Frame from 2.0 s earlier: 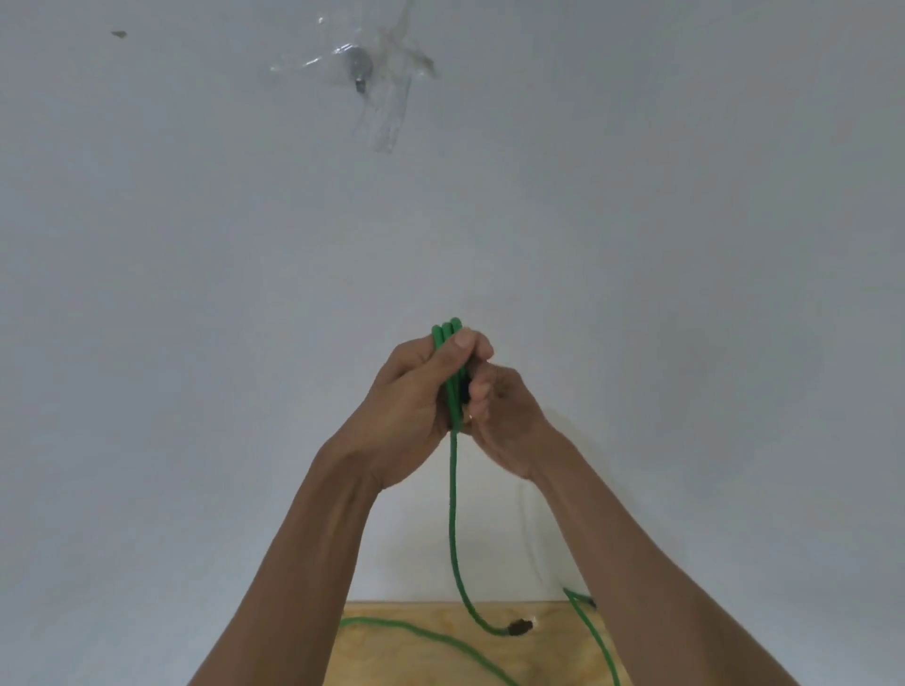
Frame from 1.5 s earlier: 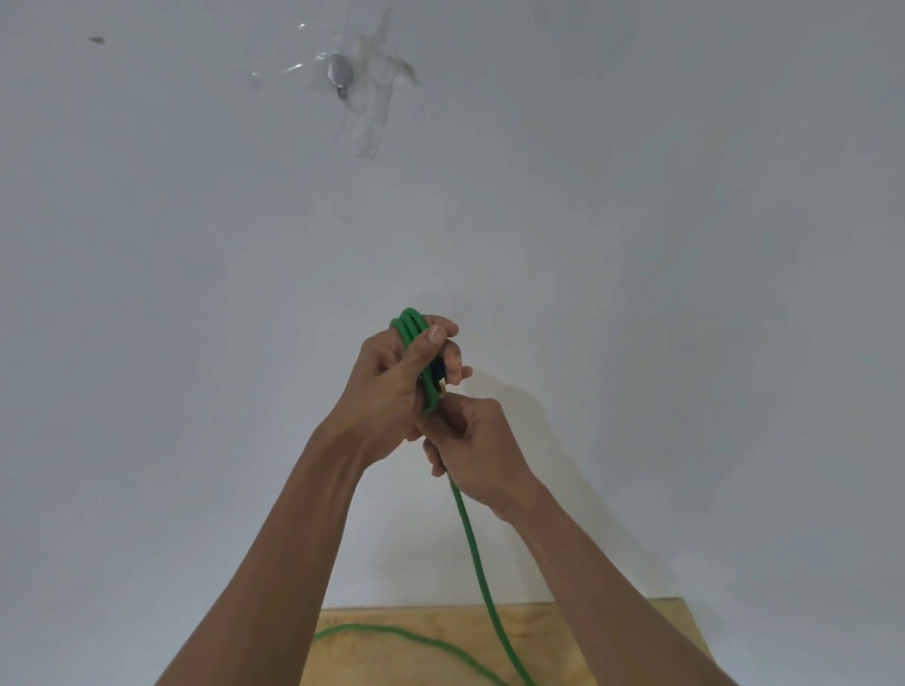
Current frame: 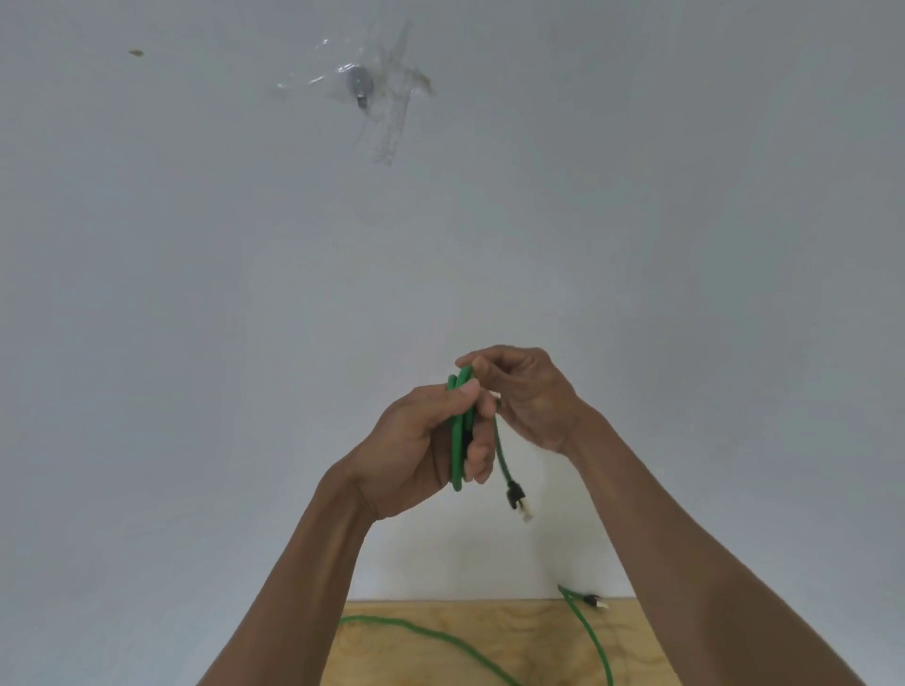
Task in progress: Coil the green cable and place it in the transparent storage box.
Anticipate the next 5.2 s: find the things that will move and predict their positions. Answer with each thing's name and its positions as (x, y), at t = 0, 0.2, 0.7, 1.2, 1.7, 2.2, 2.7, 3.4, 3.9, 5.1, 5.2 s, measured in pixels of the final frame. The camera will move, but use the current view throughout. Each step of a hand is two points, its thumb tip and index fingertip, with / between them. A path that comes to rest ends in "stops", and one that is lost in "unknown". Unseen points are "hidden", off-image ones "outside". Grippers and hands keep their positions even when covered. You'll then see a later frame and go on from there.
green cable: (460, 429) (469, 416) (436, 396) (431, 444) (448, 441) (442, 429) (444, 428) (439, 428) (442, 419) (455, 416) (456, 421)
left hand: (480, 385)/(494, 419) (481, 357)/(507, 387) (451, 355)/(462, 386) (443, 361)/(461, 434) (426, 352)/(464, 442) (424, 362)/(444, 407) (441, 379)/(455, 400) (434, 377)/(452, 396) (435, 392)/(451, 394) (444, 391)/(453, 377) (445, 403)/(461, 388)
right hand: (470, 365)/(453, 367) (441, 437)/(468, 441) (437, 446)/(427, 437) (441, 428)/(450, 404) (434, 420)/(460, 407) (444, 415)/(442, 400) (444, 418)/(456, 390) (429, 425)/(452, 394) (441, 403)/(456, 388) (456, 398)/(460, 375) (458, 402)/(464, 379)

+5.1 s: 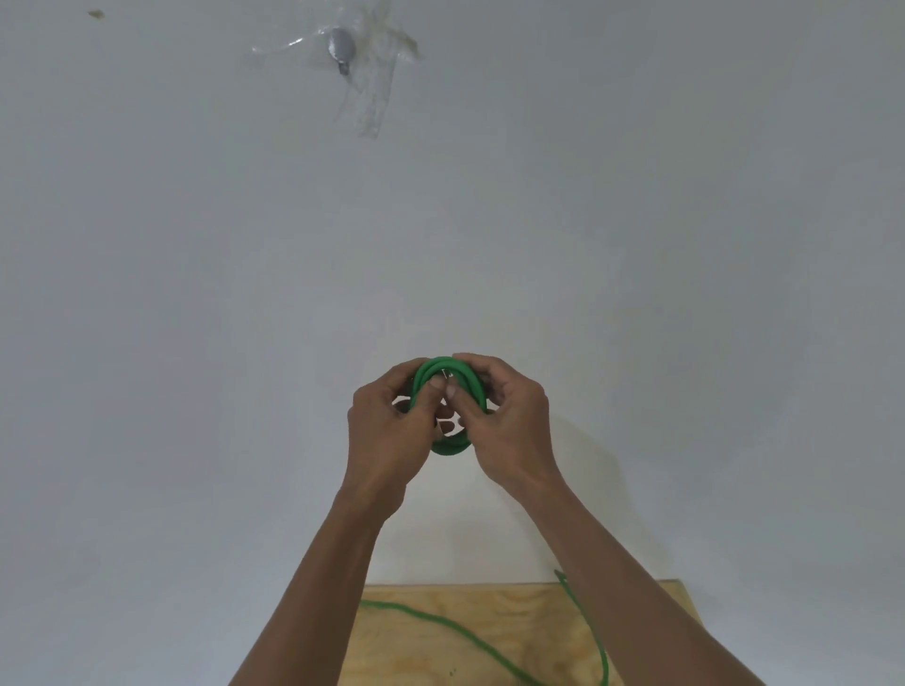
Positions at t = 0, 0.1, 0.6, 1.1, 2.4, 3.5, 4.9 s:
green cable: (448, 405) (450, 410) (438, 466) (430, 595) outside outside outside
green cable: (474, 638) (474, 638) (474, 638) (474, 638) (474, 638) (474, 638) (454, 634)
left hand: (436, 379)/(446, 365) (438, 391)/(454, 375) (427, 446)/(449, 432) (425, 547)/(439, 563) outside outside (398, 617)/(402, 617)
right hand: (450, 386)/(453, 361) (452, 390)/(457, 366) (442, 446)/(443, 425) (438, 573)/(448, 542) outside outside (486, 651)/(467, 634)

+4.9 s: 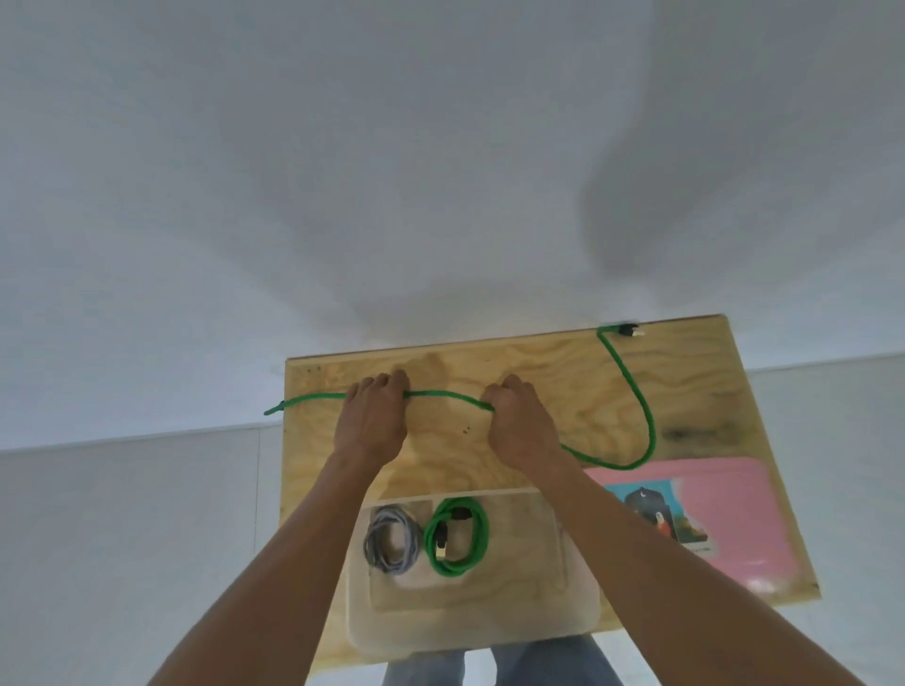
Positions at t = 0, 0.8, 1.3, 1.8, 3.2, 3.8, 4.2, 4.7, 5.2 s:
green cable: (467, 399) (417, 154) outside outside (432, 60) outside hidden outside outside
left hand: (399, 393)/(403, 390) (280, 299)/(289, 298) (387, 207)/(405, 225) (280, 163)/(294, 170) outside unknown
right hand: (508, 417)/(483, 398) (512, 232)/(509, 232) outside (620, 294)/(633, 307) (528, 129)/(514, 75) unknown

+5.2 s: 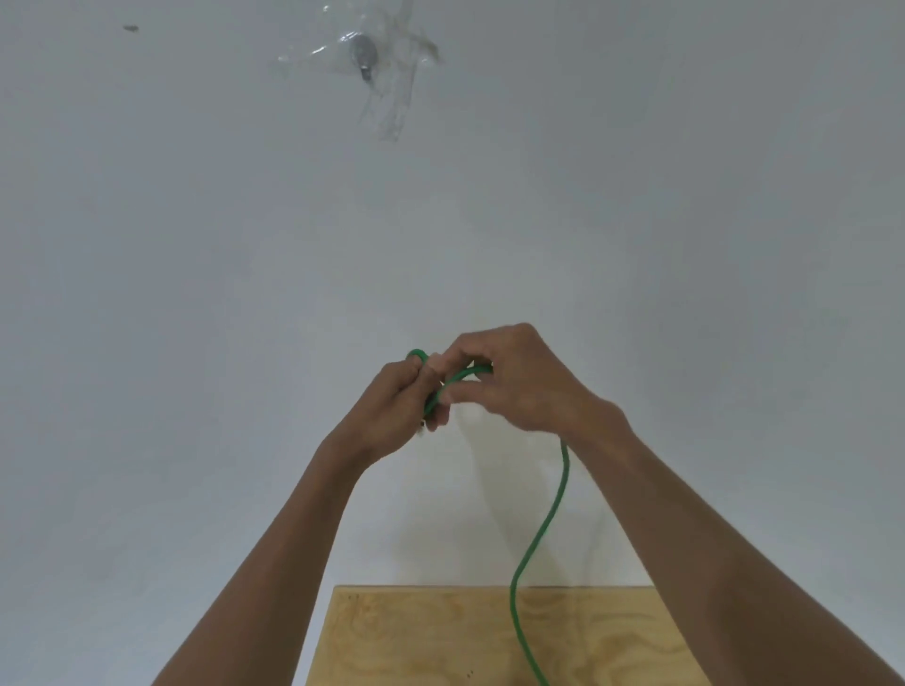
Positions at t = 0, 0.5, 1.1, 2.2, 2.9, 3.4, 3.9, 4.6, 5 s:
green cable: (455, 378) (465, 399) (434, 382) (473, 384) (458, 403) (497, 415) (467, 381) (461, 419) (462, 428)
left hand: (437, 355)/(441, 408) (483, 361)/(495, 387) (445, 326)/(465, 336) (491, 340)/(517, 362) (457, 358)/(479, 420) (509, 360)/(540, 409) (488, 339)/(503, 362) (449, 343)/(492, 438) (482, 348)/(491, 435)
right hand: (444, 391)/(438, 375) (466, 353)/(451, 359) (448, 418)/(441, 404) (481, 408)/(470, 422) (465, 401)/(460, 393) (493, 380)/(481, 393) (478, 428)/(467, 434) (483, 389)/(495, 388) (481, 379)/(492, 391)

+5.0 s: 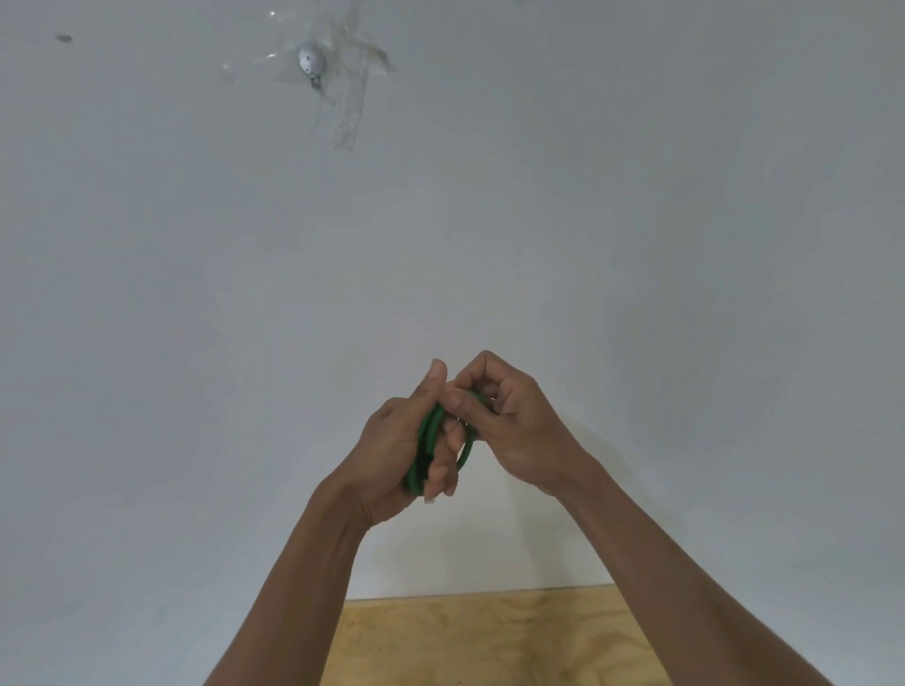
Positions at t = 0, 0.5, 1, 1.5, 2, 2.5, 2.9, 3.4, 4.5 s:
green cable: (428, 441) (439, 440) (428, 420) (417, 417) (428, 424) (444, 420) (438, 435) (428, 450) (432, 467)
left hand: (445, 359)/(457, 447) (466, 366)/(448, 434) (390, 354)/(398, 420) (373, 364)/(384, 423) (393, 368)/(407, 418) (420, 369)/(432, 419) (427, 372)/(428, 429) (430, 385)/(435, 429) (416, 401)/(423, 454)
right hand: (447, 390)/(459, 401) (443, 374)/(456, 390) (444, 385)/(426, 380) (426, 406)/(441, 398) (422, 411)/(422, 402) (446, 405)/(440, 388) (442, 419)/(438, 421) (455, 425)/(438, 428) (438, 437)/(428, 430)

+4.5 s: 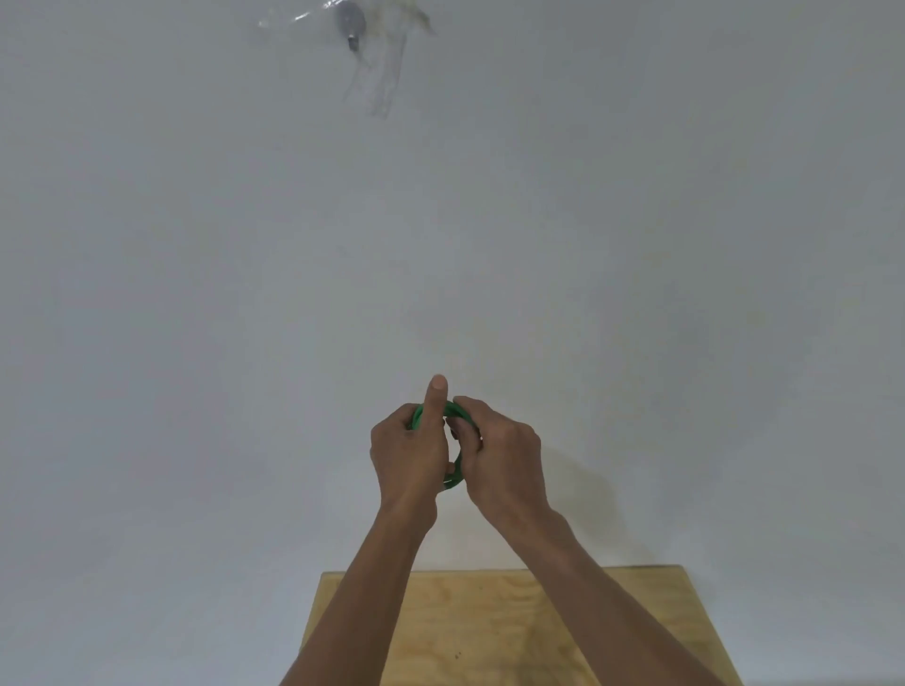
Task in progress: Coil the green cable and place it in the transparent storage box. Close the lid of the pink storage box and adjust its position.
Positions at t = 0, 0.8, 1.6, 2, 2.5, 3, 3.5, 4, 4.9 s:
green cable: (451, 441) (432, 526) outside outside outside outside outside outside outside
left hand: (438, 375)/(442, 428) (387, 473)/(423, 498) outside/(389, 684) outside outside outside outside (456, 667)/(439, 630) outside
right hand: (459, 412)/(448, 405) (434, 507)/(438, 487) outside/(521, 685) outside outside outside outside outside/(612, 674) outside

